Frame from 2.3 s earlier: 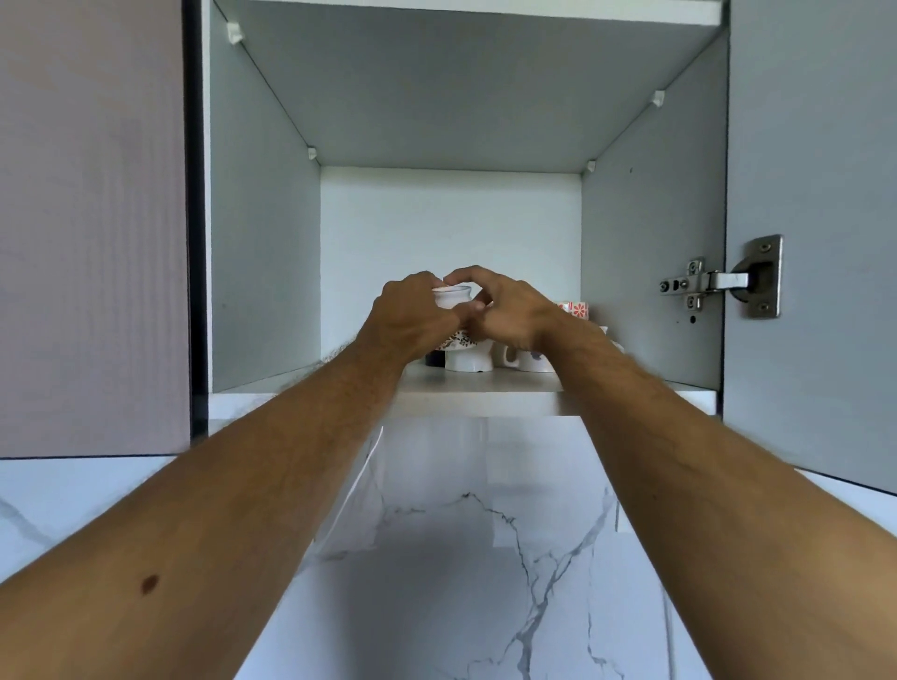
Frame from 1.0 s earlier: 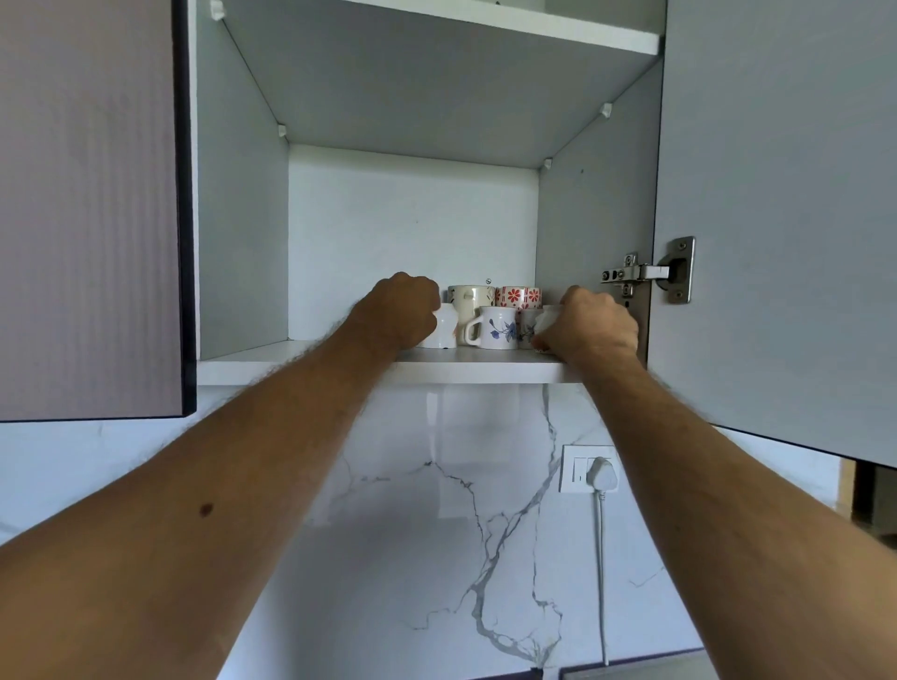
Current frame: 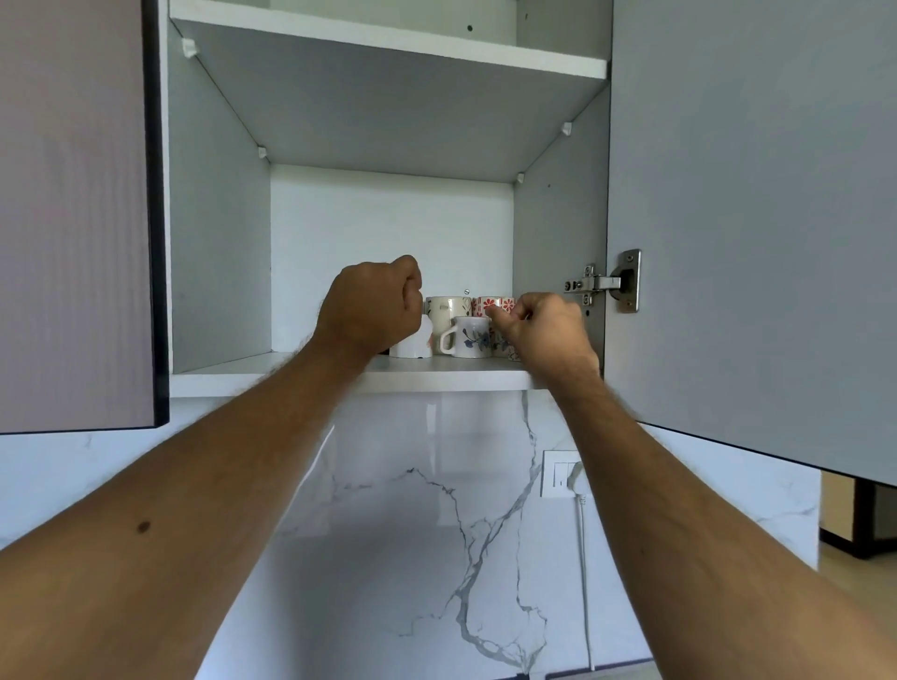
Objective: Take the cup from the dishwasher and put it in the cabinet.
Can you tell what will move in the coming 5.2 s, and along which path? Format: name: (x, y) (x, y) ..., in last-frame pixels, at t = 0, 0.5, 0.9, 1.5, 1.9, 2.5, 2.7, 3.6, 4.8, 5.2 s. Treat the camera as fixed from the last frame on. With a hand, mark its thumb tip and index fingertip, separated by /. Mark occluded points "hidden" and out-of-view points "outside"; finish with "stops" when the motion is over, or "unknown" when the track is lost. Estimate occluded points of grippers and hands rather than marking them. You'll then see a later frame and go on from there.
left hand: (401, 284)/(407, 288) (419, 330)/(416, 339) outside/(419, 599) outside unknown
right hand: (490, 308)/(513, 334) (496, 331)/(509, 361) (571, 648)/outside unknown

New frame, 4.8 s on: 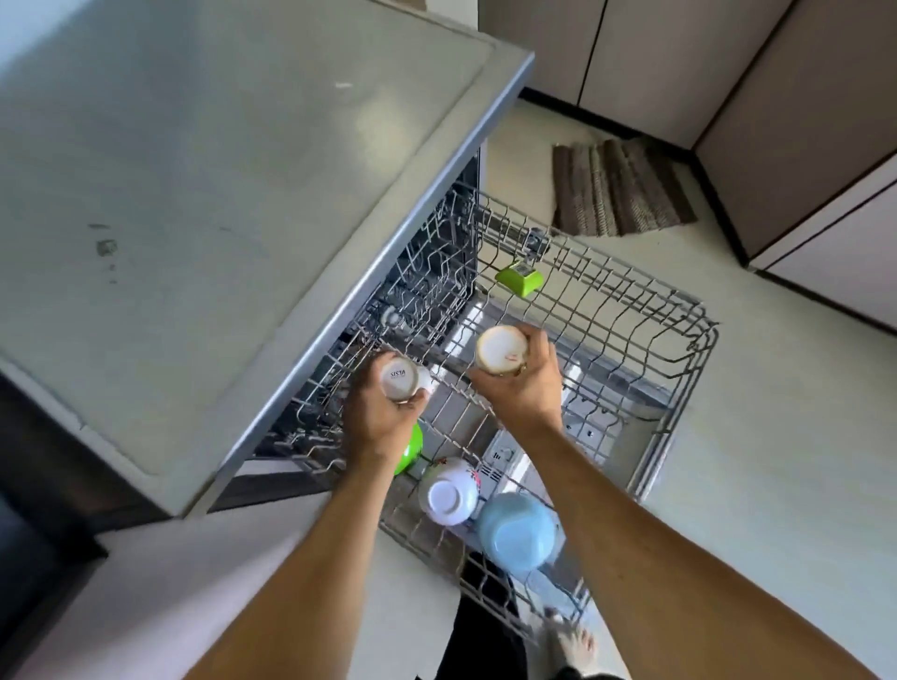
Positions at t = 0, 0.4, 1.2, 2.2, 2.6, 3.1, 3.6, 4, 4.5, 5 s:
white mug with blue flowers: (402, 380) (415, 511) hidden hidden hidden hidden hidden hidden hidden hidden
white mug with multicolored floral border: (502, 352) (559, 435) hidden hidden hidden hidden hidden hidden hidden hidden
left hand: (428, 397)/(399, 361) (467, 534)/(381, 485) unknown
right hand: (468, 371)/(509, 333) (518, 492)/(569, 384) unknown

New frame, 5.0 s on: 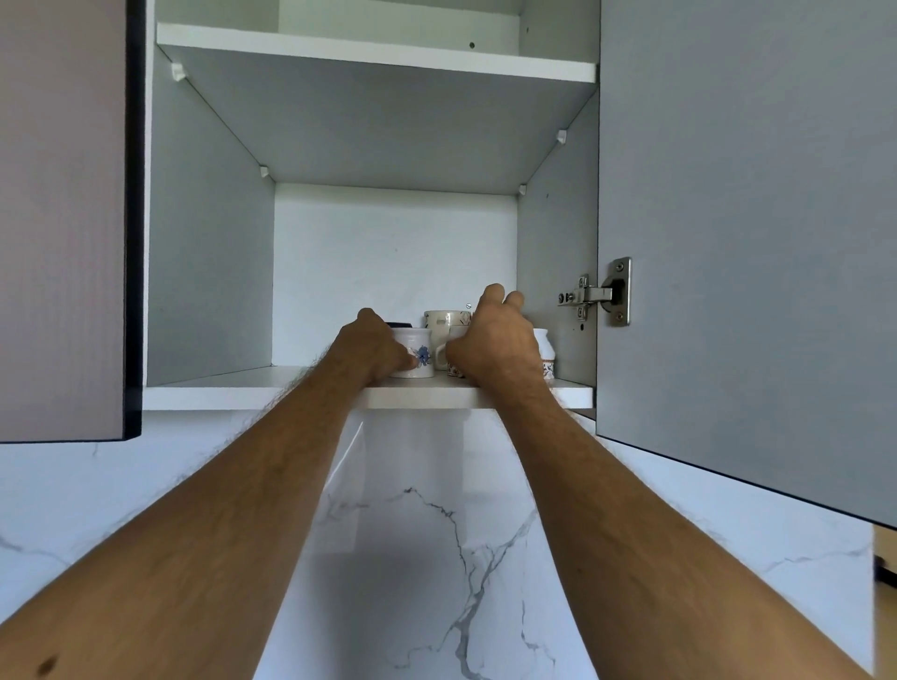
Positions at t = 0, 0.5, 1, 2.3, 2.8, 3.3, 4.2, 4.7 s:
left hand: (418, 361)/(379, 335) (401, 350)/(387, 319) (331, 484)/(379, 429) unknown
right hand: (454, 345)/(486, 307) (452, 326)/(466, 340) (487, 410)/(498, 440) unknown

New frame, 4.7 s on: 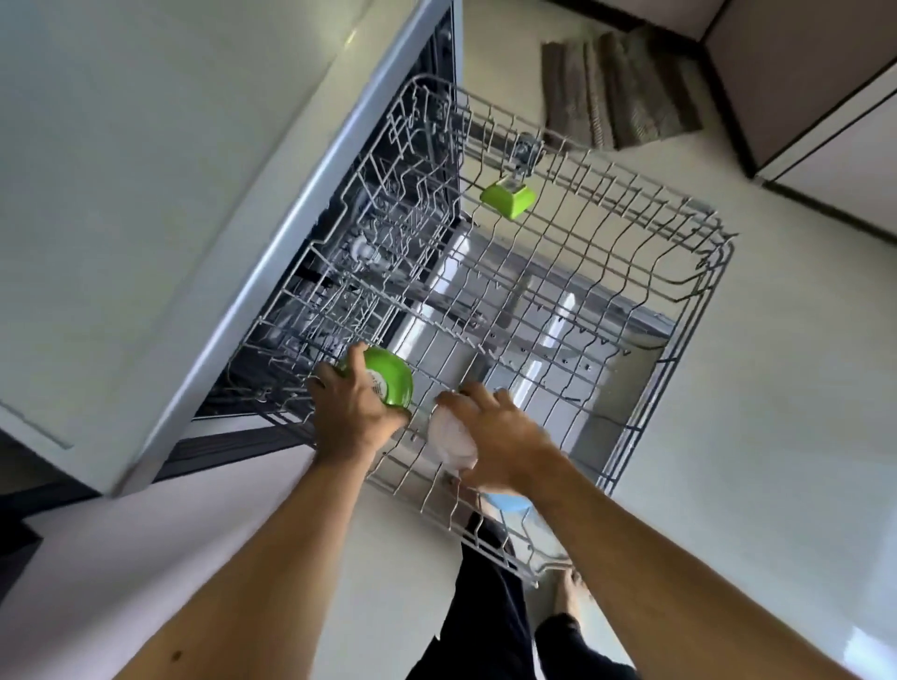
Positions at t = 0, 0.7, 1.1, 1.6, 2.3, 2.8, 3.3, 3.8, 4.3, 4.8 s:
green bowl: (381, 380) (401, 611) hidden hidden hidden hidden hidden hidden hidden hidden
pale lavender bowl: (453, 435) (590, 498) hidden hidden hidden hidden hidden hidden hidden hidden
left hand: (409, 421)/(362, 349) (498, 638)/(314, 547) outside unknown
right hand: (461, 476)/(440, 390) (549, 581)/(612, 405) unknown

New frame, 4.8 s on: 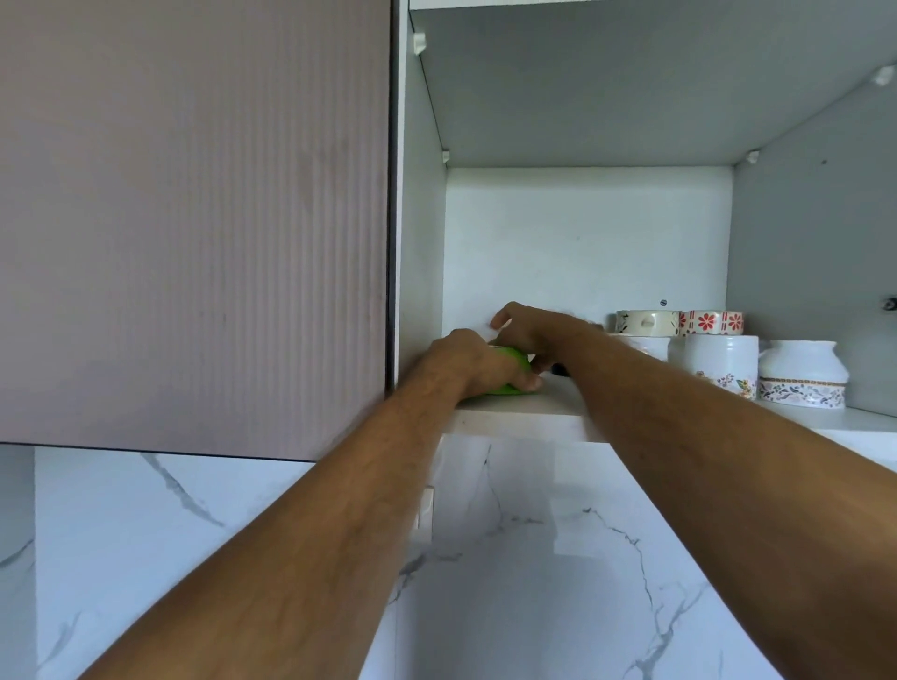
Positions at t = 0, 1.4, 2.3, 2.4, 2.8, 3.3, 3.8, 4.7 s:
left hand: (539, 376)/(498, 360) (533, 380)/(476, 343) (483, 337)/(478, 316) (502, 343)/(504, 321) (518, 479)/(585, 393) outside unknown
right hand: (491, 355)/(498, 343) (519, 340)/(524, 353) (549, 348)/(554, 352) (558, 351)/(561, 359) (718, 480)/(715, 485) outside unknown

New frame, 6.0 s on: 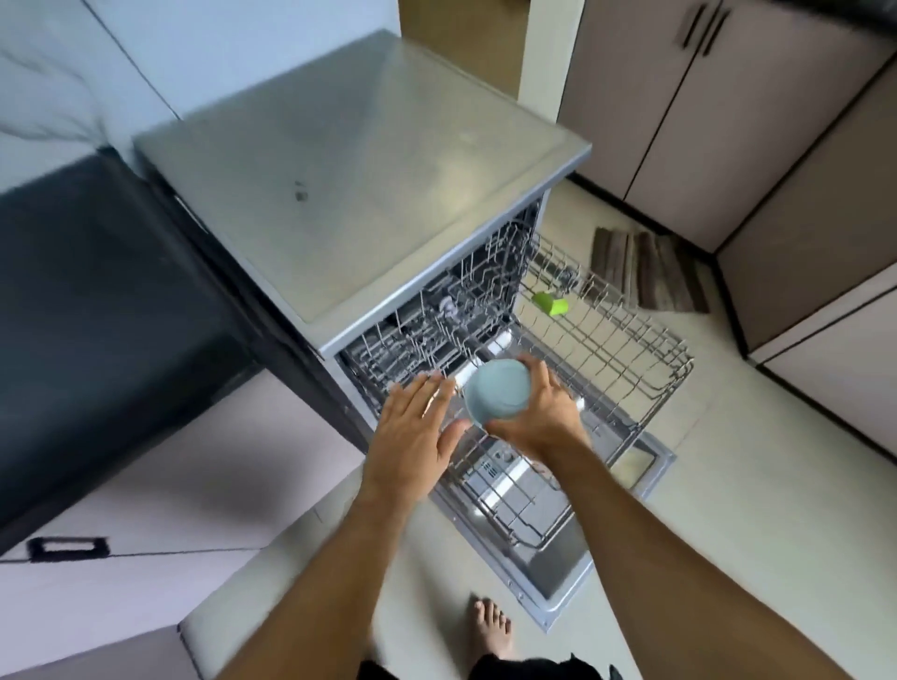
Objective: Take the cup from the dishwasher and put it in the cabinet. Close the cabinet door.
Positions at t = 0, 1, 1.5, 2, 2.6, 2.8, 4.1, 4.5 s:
left hand: (462, 417)/(447, 378) outside unknown
right hand: (482, 425)/(518, 359) outside unknown

